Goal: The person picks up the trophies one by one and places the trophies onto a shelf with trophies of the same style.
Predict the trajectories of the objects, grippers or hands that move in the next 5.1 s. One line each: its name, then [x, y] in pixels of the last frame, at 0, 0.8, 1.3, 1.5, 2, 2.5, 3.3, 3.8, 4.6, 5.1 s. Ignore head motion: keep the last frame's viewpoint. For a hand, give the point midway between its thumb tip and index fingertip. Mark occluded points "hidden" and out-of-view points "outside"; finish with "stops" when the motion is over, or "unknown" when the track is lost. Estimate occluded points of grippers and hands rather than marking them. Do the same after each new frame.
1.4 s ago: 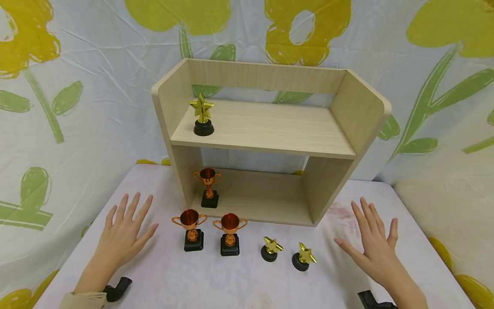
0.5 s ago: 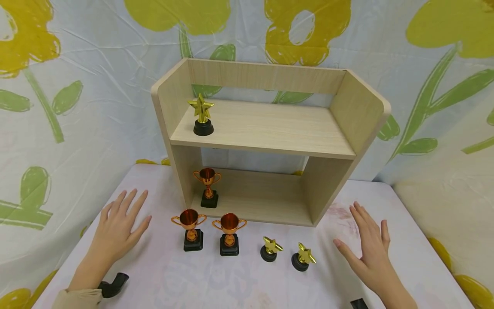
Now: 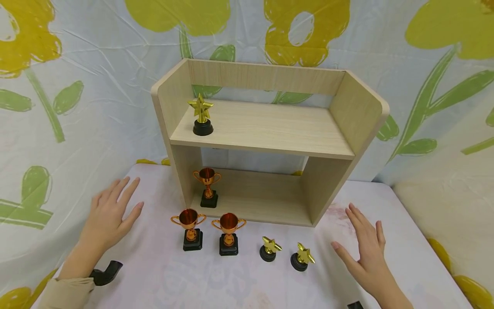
left hand: [148, 193] [148, 182] [141, 172] [140, 166] [137, 150] [137, 133] [141, 96] [156, 74] [179, 69] [178, 75]
right hand: [347, 229] [339, 231] [332, 235] [329, 236] [321, 241] [317, 243] [312, 246] [310, 248] stops

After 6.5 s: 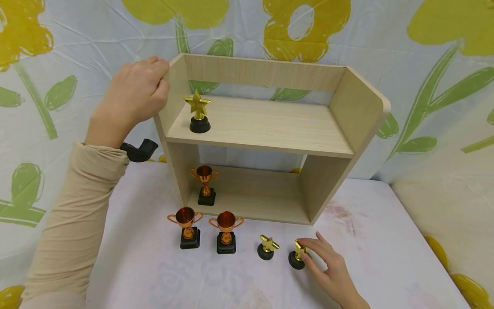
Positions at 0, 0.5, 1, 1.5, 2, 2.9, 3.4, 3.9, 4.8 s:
gold star trophy with black base: [298, 256] [298, 256] [297, 254] [298, 255] [297, 254] [298, 254] [296, 251] [297, 247] [299, 241]
right hand: [308, 250] [308, 248] [309, 248] [311, 248] [310, 247] [310, 247] [310, 245] [311, 241] [312, 235]

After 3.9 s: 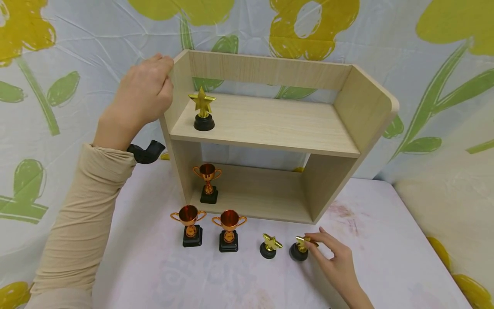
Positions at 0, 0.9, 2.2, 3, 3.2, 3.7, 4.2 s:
gold star trophy with black base: [301, 247] [303, 241] [305, 233] [302, 227] [301, 226] [299, 221] [299, 218]
right hand: [315, 241] [316, 235] [320, 226] [315, 219] [314, 216] [312, 212] [311, 208]

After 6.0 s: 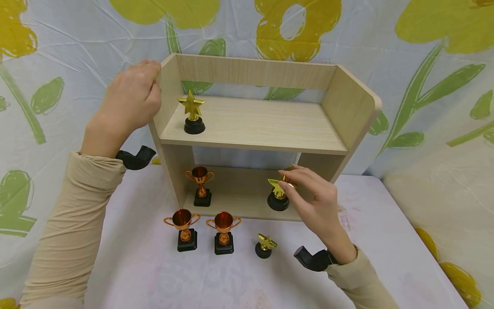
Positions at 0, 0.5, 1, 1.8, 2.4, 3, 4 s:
gold star trophy with black base: [279, 194] [276, 185] [274, 179] [271, 171] [267, 163] [263, 145] [258, 121]
right hand: [289, 181] [286, 171] [285, 164] [280, 156] [278, 146] [272, 128] [269, 102]

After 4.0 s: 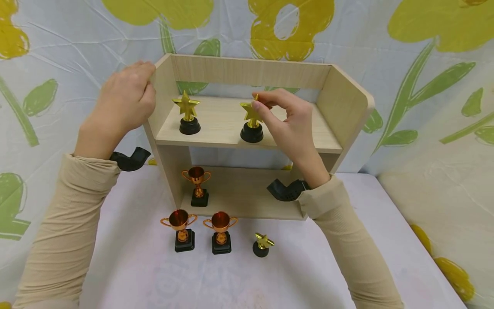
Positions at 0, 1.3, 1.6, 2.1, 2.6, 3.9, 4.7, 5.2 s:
right hand: [263, 102] [260, 101] [261, 99] [270, 97] [278, 107] [286, 156] [286, 183] [285, 195]

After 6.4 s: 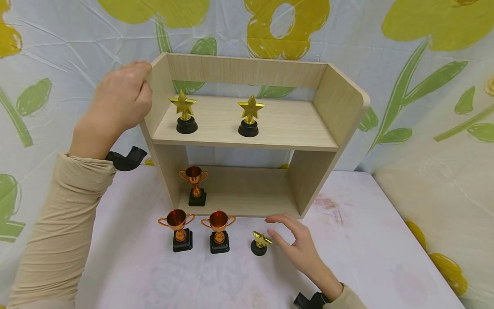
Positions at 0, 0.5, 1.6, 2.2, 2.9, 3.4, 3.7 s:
right hand: [276, 226] [272, 236] [267, 238] [267, 238] [268, 235] [271, 231] [273, 228]

